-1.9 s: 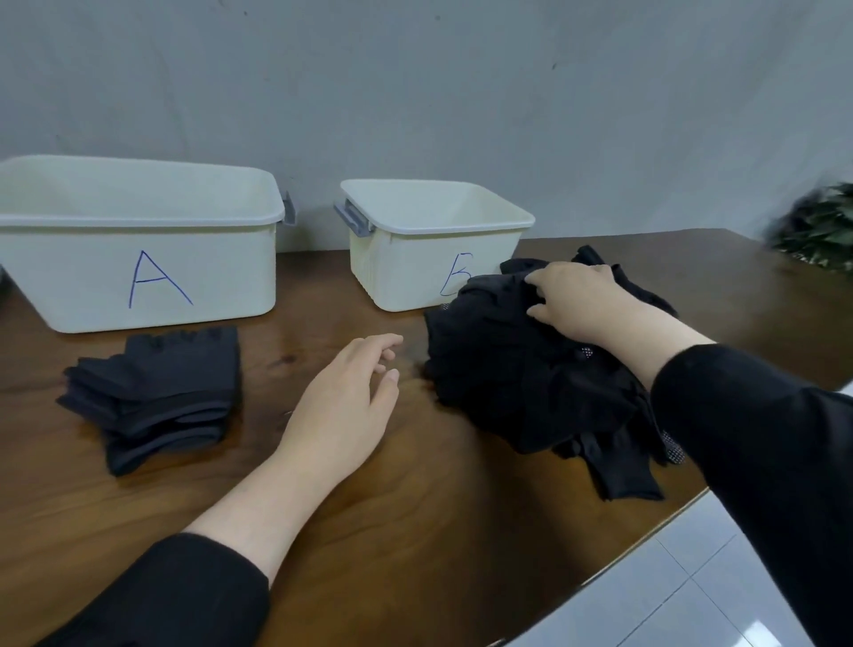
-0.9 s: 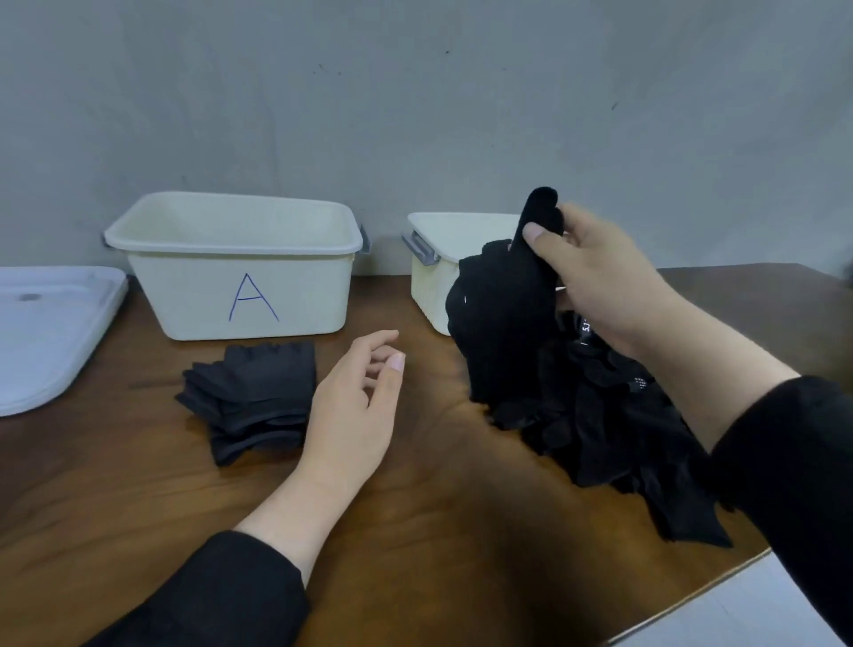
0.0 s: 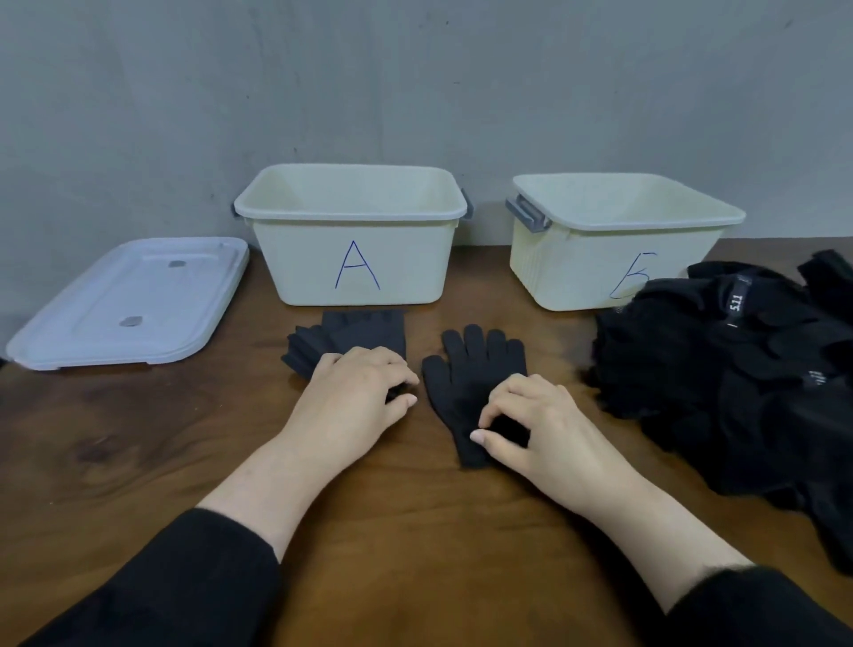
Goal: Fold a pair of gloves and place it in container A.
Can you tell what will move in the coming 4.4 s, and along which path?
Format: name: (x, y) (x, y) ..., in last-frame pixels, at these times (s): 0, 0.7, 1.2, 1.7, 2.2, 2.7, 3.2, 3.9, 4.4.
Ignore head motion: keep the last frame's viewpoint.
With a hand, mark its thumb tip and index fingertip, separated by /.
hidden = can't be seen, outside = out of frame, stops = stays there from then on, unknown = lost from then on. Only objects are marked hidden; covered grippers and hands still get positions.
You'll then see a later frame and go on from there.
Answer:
black full-finger glove with dotted palm and logo: hidden hidden hidden hidden outside (675, 337) (539, 429) (536, 407) (549, 342)
left hand: (417, 386)/(424, 369) (470, 410)/(473, 403) (514, 408)/(512, 408) (606, 417)/(608, 407) (592, 408)/(593, 391) (557, 359)/(547, 316) (499, 371)/(499, 348) (388, 346)/(415, 328) (378, 338)/(407, 319)
right hand: (474, 433)/(482, 432) (501, 394)/(500, 412) (612, 371)/(600, 363) (806, 347)/(803, 301) outside (699, 242)/(662, 263) (607, 327)/(604, 313) (539, 445)/(533, 447) (576, 271)/(558, 292)

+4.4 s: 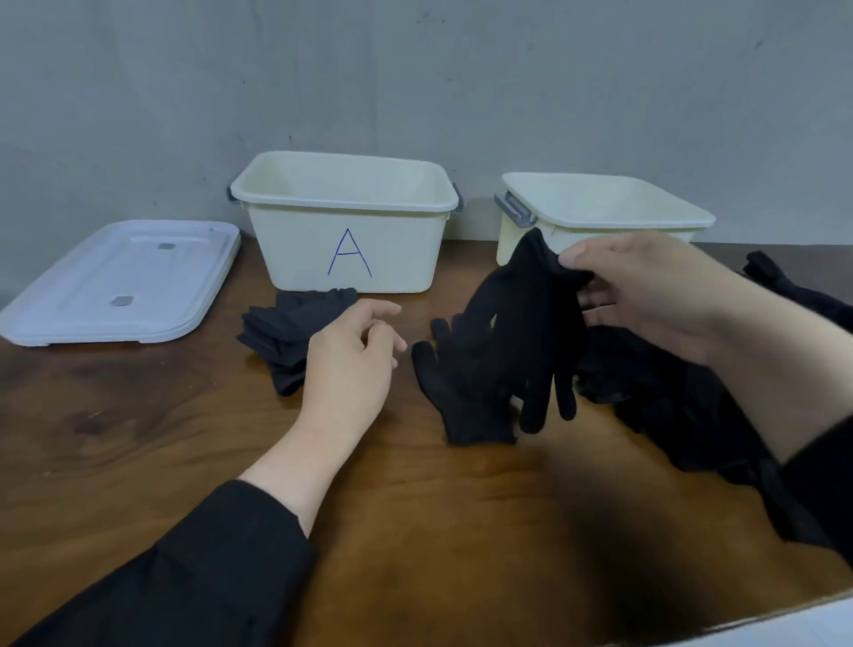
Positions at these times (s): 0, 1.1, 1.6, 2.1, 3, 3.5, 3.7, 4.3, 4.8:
black full-finger glove with dotted palm and logo: (533, 327) (477, 376) (476, 374) (473, 373) (462, 369) (461, 364) (464, 360) (460, 353) (457, 350)
left hand: (373, 321)/(401, 303) (458, 406)/(457, 389) (473, 441)/(471, 399) (468, 405)/(472, 408) (449, 393)/(449, 359) (459, 405)/(454, 382) (461, 406)/(455, 379) (444, 364)/(446, 328) (446, 366)/(442, 348)
right hand: (560, 262)/(543, 281) (498, 405)/(492, 400) (499, 448)/(486, 413) (494, 422)/(492, 408) (491, 393)/(488, 367) (492, 408)/(475, 379) (493, 387)/(478, 379) (484, 361)/(484, 338) (480, 366)/(467, 352)

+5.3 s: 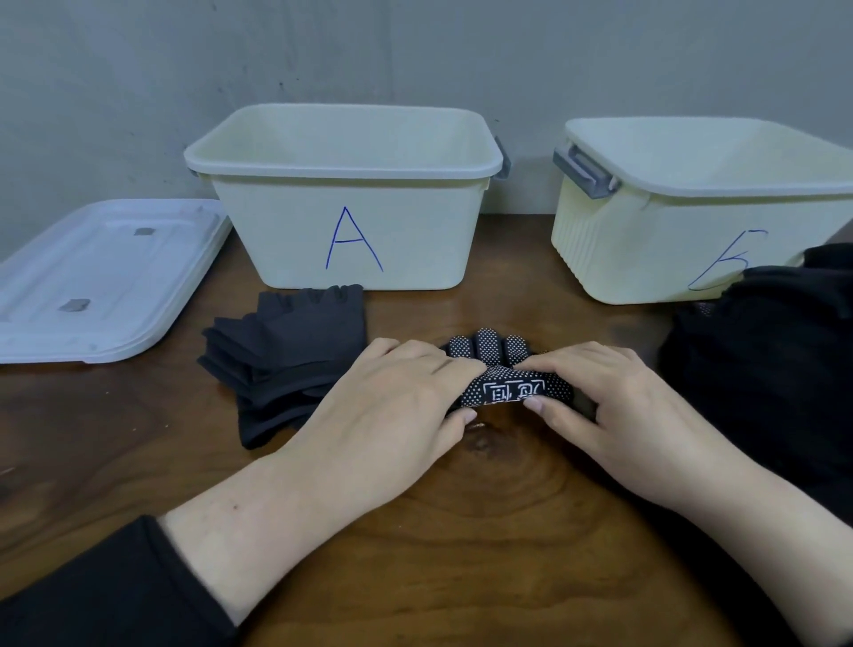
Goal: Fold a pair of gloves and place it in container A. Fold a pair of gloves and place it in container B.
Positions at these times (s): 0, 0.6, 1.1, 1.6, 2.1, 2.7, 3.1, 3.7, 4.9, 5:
black full-finger glove with dotted palm and logo: (500, 378) (513, 389) (507, 386) (493, 388) (480, 293) (358, 96) (349, 173) (304, 143) hidden hidden
left hand: (472, 411)/(475, 374) (477, 392)/(476, 342) (471, 398)/(470, 379) (403, 297)/(410, 295) (223, 197)/(229, 165) (219, 158)/(244, 164) (227, 156)/(247, 167) (238, 149)/(252, 142) (551, 338)/(571, 308) (563, 343)/(582, 309)
right hand: (528, 399)/(513, 369) (540, 379)/(523, 368) (515, 364)/(505, 354) (499, 396)/(471, 375) (486, 308)/(464, 292) (364, 106)/(360, 107) (349, 184)/(361, 190) (365, 13)/(360, 49) (625, 324)/(612, 299) (665, 314)/(650, 293)

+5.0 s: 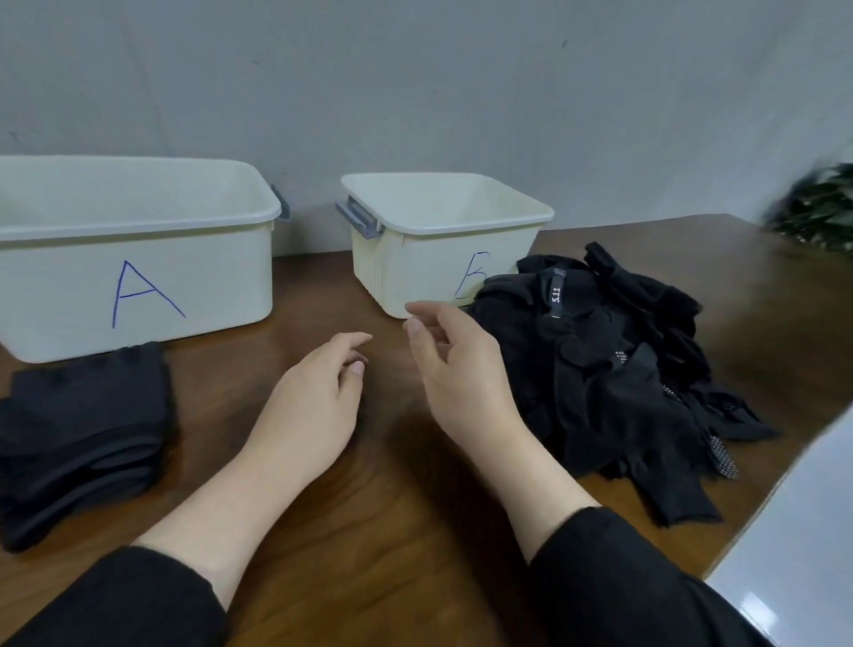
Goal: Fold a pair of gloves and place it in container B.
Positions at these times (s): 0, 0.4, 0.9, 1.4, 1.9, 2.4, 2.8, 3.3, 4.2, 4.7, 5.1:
black fingerless glove: (642, 287) (642, 287) (633, 292) (650, 312) (653, 260) (591, 229) (278, 394) (148, 451) (234, 403) stops
black fingerless glove with 5.11 strap: (83, 411) (83, 411) (83, 411) (83, 411) (83, 411) (83, 411) (83, 411) (83, 408) (53, 300) (256, 324) (275, 344)
left hand: (356, 357)/(367, 327) (382, 363)/(391, 328) (382, 366)/(391, 332) (382, 367)/(391, 333) (382, 367)/(391, 331) (375, 354)/(380, 322) (258, 375)/(273, 369) (117, 452)/(118, 418) outside (162, 315)/(226, 289) (228, 340)/(240, 314)
right hand: (414, 320)/(405, 306) (588, 261)/(610, 239) (601, 292)/(624, 310) (615, 296)/(632, 300) (662, 231)/(658, 242) (671, 163)/(674, 169) (411, 286)/(387, 309) (265, 420)/(261, 405) (272, 379)/(266, 351) (304, 334)/(289, 315) (331, 313)/(326, 281)

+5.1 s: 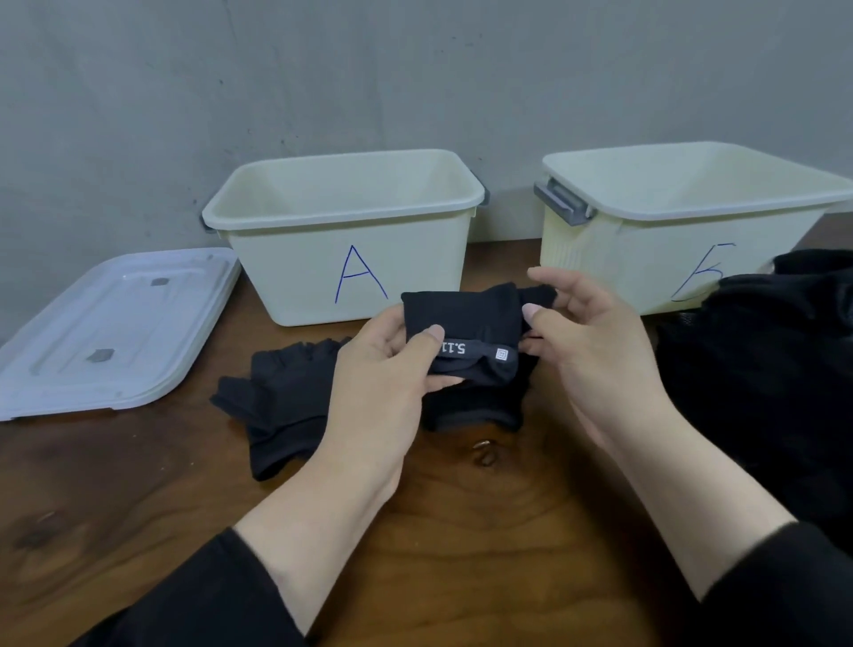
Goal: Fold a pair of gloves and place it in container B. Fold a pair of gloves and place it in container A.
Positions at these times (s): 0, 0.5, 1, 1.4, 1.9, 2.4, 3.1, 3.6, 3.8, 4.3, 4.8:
black fingerless glove: (477, 407) (477, 407) (477, 407) (509, 408) (521, 398) (524, 308) outside (631, 167) (622, 194) (619, 213) hidden
black fingerless glove with 5.11 strap: (467, 334) (474, 368) (481, 369) (494, 392) (498, 388) (497, 337) (763, 35) (634, 190) (627, 205) stops
left hand: (434, 327)/(447, 301) (467, 376)/(452, 338) (472, 378)/(479, 361) (482, 336)/(416, 281) (473, 333)/(476, 326) (457, 286)/(446, 296) (530, 269)/(527, 254) (538, 265)/(530, 242) (538, 265)/(529, 241) (539, 268)/(531, 246) (514, 304)/(519, 287)
right hand: (532, 308)/(530, 272) (522, 348)/(528, 305) (507, 371)/(524, 300) (538, 356)/(500, 281) (535, 344)/(528, 287) (537, 343)/(546, 284) outside (647, 179)/(641, 175) (631, 199)/(630, 203) (627, 106)/(633, 130) (553, 309)/(531, 304)

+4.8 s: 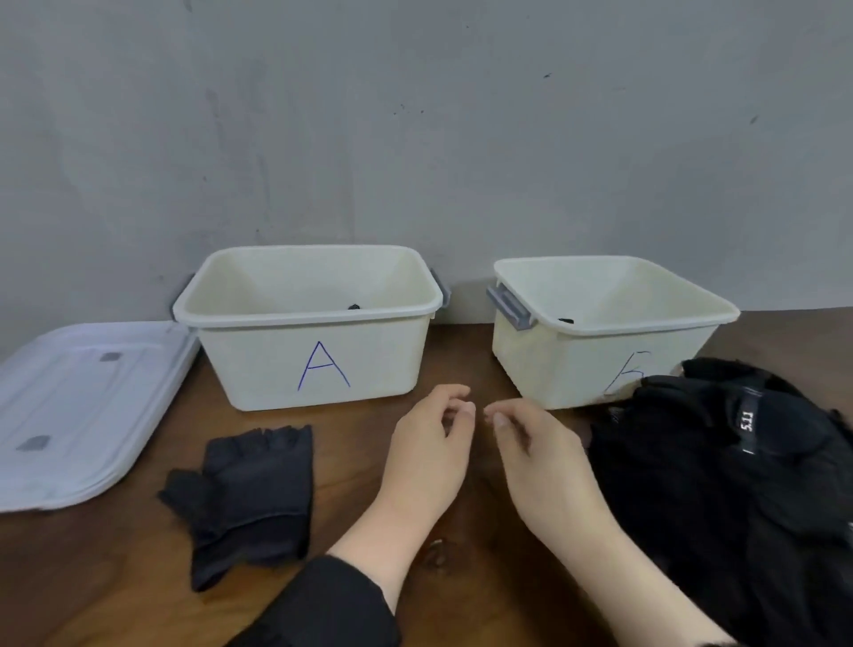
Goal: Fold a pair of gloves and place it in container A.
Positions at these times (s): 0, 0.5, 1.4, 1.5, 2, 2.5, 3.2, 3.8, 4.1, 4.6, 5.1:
black full-finger glove with dotted palm and logo: hidden outside outside outside outside (608, 597) (374, 516) (407, 528) (444, 562) stops
left hand: (467, 403)/(472, 386) (504, 445)/(512, 422) (661, 542)/(665, 495) (662, 552)/(669, 504) (654, 548)/(651, 494) (437, 513)/(443, 483) (297, 501)/(313, 474) (380, 547)/(385, 519) (432, 541)/(418, 538) (606, 599)/(600, 581) (582, 576)/(580, 561)
right hand: (501, 412)/(482, 405) (553, 478)/(537, 450) outside outside outside (622, 438)/(608, 455) (395, 559)/(373, 522) (419, 543)/(414, 553) (476, 507)/(473, 526) (759, 504)/(768, 480) (802, 461)/(825, 479)

